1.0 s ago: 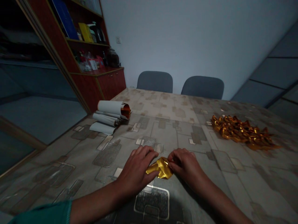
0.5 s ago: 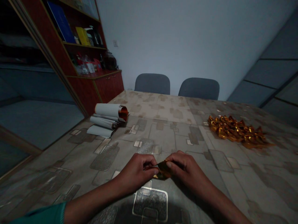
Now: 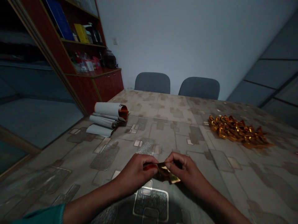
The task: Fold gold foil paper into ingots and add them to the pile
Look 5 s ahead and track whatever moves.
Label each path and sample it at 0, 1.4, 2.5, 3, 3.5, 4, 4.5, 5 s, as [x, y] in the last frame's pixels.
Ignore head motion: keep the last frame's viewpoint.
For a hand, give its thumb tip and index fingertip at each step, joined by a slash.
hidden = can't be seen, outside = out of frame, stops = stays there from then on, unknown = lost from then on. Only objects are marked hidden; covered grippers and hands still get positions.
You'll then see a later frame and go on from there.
left hand: [157, 171]/[160, 173] [155, 165]/[153, 174] [157, 172]/[156, 175] [158, 167]/[156, 174] [155, 173]/[161, 173] [158, 174]/[162, 172] [157, 174]/[160, 173] [154, 175]/[163, 172]
right hand: [164, 163]/[167, 172] [161, 181]/[164, 182] [166, 168]/[167, 172] [169, 168]/[171, 172] [169, 169]/[171, 172] [169, 169]/[171, 171] [169, 168]/[171, 171] [169, 166]/[168, 171]

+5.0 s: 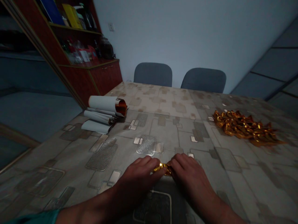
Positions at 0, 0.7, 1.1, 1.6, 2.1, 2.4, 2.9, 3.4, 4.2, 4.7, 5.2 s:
folded gold foil paper: [164, 169] [161, 166] [162, 168] [162, 168] [169, 169] [165, 168] [166, 172] [167, 171] [164, 182] [167, 171] [170, 171]
left hand: [155, 174]/[164, 171] [152, 183]/[168, 175] [148, 186]/[164, 176] [153, 183]/[163, 176] [156, 195]/[168, 175] [162, 168]/[163, 162] [162, 172]/[162, 173] [163, 165]/[161, 170] [167, 178]/[165, 181] [168, 164]/[161, 162] [170, 169]/[166, 158]
right hand: [171, 165]/[170, 170] [167, 169]/[169, 171] [167, 169]/[169, 170] [167, 169]/[169, 170] [174, 170]/[172, 169] [174, 169]/[172, 168] [168, 168]/[169, 173] [172, 169]/[168, 171] [168, 188]/[165, 186] [169, 169]/[172, 176] [170, 163]/[173, 170]

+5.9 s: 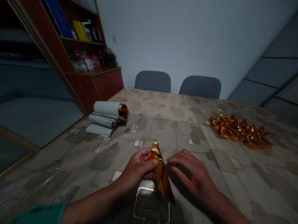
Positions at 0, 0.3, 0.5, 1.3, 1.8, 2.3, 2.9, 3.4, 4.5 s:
folded gold foil paper: [160, 169] [161, 175] [161, 172] [162, 181] [164, 174] [166, 161] [159, 160] [161, 162] [159, 157]
left hand: [163, 160]/[158, 156] [165, 163]/[158, 161] [165, 162]/[156, 160] [168, 171]/[159, 170] [164, 166]/[164, 162] [171, 180]/[170, 158] [162, 157]/[158, 157] [163, 160]/[159, 160] [165, 168]/[163, 165]
right hand: [171, 168]/[166, 166] [166, 178]/[162, 177] [167, 177]/[163, 177] [160, 172]/[164, 172] [168, 164]/[168, 165] [173, 156]/[172, 158] [170, 171]/[164, 163] [164, 180]/[158, 174] [167, 167]/[170, 174]

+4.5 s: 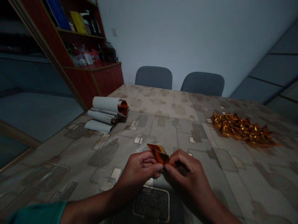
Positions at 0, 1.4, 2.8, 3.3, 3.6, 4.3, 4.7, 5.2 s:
folded gold foil paper: [160, 155] [157, 154] [162, 160] [159, 155] [158, 160] [157, 156] [158, 157] [162, 180]
left hand: [166, 166]/[164, 162] [164, 157]/[163, 159] [164, 162]/[154, 156] [165, 160]/[156, 156] [164, 163]/[156, 163] [163, 158]/[155, 159] [162, 161]/[156, 161] [164, 166]/[165, 167]
right hand: [167, 165]/[170, 172] [166, 165]/[171, 165] [172, 158]/[170, 151] [166, 163]/[168, 166] [164, 165]/[168, 166] [166, 164]/[171, 160] [167, 163]/[170, 160] [174, 171]/[172, 167]

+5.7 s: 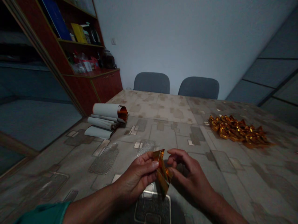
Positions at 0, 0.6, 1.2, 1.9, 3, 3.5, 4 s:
folded gold foil paper: [162, 169] [161, 167] [162, 161] [163, 165] [163, 163] stops
left hand: [162, 163]/[162, 157] [161, 165]/[152, 159] [162, 163]/[155, 160] [164, 169]/[155, 167] [165, 170]/[157, 167] [165, 167]/[158, 165] [162, 165]/[154, 165]
right hand: [168, 169]/[166, 154] [166, 183]/[158, 176] [166, 173]/[168, 177] [167, 168]/[172, 178] [165, 169]/[169, 176] [165, 169]/[169, 173] [164, 169]/[168, 168]

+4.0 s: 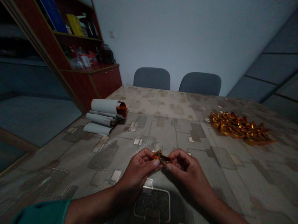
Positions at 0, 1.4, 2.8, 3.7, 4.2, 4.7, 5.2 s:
folded gold foil paper: [162, 159] [162, 161] [161, 161] [163, 167] [164, 166] [166, 165] [167, 159]
left hand: [162, 162]/[154, 162] [168, 167]/[157, 166] [166, 166]/[156, 164] [163, 168]/[157, 168] [163, 168]/[156, 167] [164, 167]/[157, 165] [165, 160]/[159, 162]
right hand: [164, 166]/[168, 164] [167, 166]/[169, 170] [167, 168]/[169, 172] [166, 170]/[166, 169] [167, 171]/[166, 166] [164, 168]/[167, 171] [168, 164]/[171, 167]

